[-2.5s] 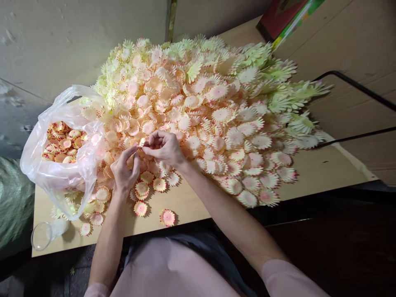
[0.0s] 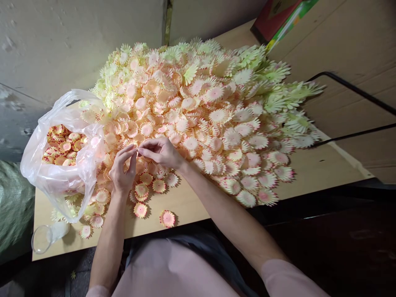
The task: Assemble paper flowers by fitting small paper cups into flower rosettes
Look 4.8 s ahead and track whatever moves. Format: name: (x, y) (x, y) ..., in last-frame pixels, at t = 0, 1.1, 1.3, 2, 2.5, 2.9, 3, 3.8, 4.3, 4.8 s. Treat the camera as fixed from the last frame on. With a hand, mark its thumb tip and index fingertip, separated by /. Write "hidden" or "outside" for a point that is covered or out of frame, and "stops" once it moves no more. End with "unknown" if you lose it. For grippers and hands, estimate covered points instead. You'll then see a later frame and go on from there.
left hand: (138, 159)/(133, 153) (139, 159)/(129, 153) (139, 159)/(129, 154) (138, 158)/(126, 152) (138, 159)/(127, 153) (139, 159)/(127, 153) (139, 159)/(127, 154) (138, 158)/(126, 152) (137, 154)/(121, 151) (135, 154)/(120, 151)

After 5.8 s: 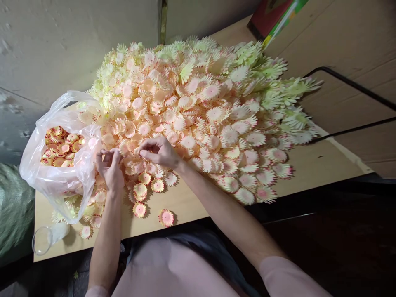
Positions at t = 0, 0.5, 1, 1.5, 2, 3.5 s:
left hand: (118, 151)/(107, 155) (133, 155)/(118, 158) (131, 154)/(116, 161) (131, 154)/(118, 161) (130, 155)/(116, 161) (149, 175)/(142, 187)
right hand: (140, 154)/(139, 156) (132, 160)/(138, 160) (135, 158)/(140, 161) (136, 158)/(140, 159) (136, 158)/(138, 159) (173, 156)/(169, 167)

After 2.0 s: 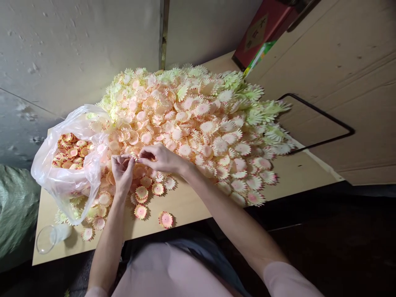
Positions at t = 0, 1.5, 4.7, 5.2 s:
pink-centred paper rosette stack: (166, 219) (166, 219) (131, 158) (131, 159)
left hand: (135, 159)/(122, 164) (151, 177)/(144, 188) (134, 159)/(130, 154) (132, 158)/(130, 153)
right hand: (140, 161)/(142, 162) (173, 160)/(169, 169) unknown

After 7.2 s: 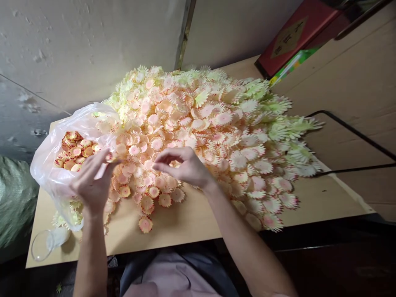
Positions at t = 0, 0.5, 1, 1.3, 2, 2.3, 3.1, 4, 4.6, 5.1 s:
red-edged cream paper rosette stack: (165, 200) (160, 180) (190, 176) (179, 193) (155, 198) (165, 197) (169, 202) (175, 191) (171, 179) (169, 183)
left hand: (117, 165)/(112, 153) (98, 180)/(91, 168) (137, 204)/(140, 198) (124, 205)/(117, 193) (151, 199)/(143, 193) (158, 201)/(161, 198) (163, 204)/(163, 206) (174, 188)/(169, 189) (171, 175)/(168, 183) (166, 174)/(163, 178)
right hand: (154, 168)/(156, 169) (166, 185)/(158, 189) (195, 173)/(192, 166) (185, 195)/(180, 186) (156, 207)/(159, 211) (167, 199)/(170, 211) (178, 204)/(175, 211) (197, 195)/(176, 200) (170, 184)/(174, 187) (174, 184)/(176, 189)

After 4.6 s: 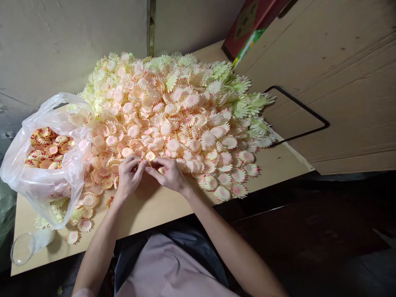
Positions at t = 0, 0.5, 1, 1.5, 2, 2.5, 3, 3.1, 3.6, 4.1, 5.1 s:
left hand: (145, 161)/(145, 169) (142, 161)/(141, 165) (138, 157)/(140, 157) (146, 164)/(145, 166) (145, 162)/(146, 162) (148, 163)/(145, 164) (139, 159)/(140, 155) (143, 163)/(143, 154) (147, 164)/(144, 163) (150, 168)/(146, 167) (142, 161)/(141, 164)
right hand: (145, 169)/(150, 172) (149, 169)/(152, 174) (153, 169)/(159, 176) (150, 170)/(151, 175) (148, 172)/(150, 174) (153, 166)/(157, 173) (154, 161)/(157, 172) (151, 165)/(154, 174) (145, 176)/(145, 171) (153, 164)/(152, 175) (150, 168)/(150, 171)

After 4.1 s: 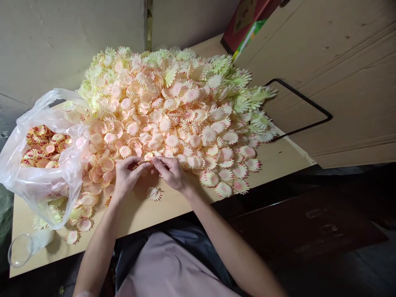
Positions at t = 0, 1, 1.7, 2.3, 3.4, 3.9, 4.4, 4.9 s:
left hand: (150, 165)/(146, 164) (142, 158)/(141, 161) (126, 152)/(123, 147) (148, 166)/(145, 164) (141, 158)/(140, 157) (139, 156)/(138, 158) (136, 156)/(136, 148) (145, 161)/(144, 164)

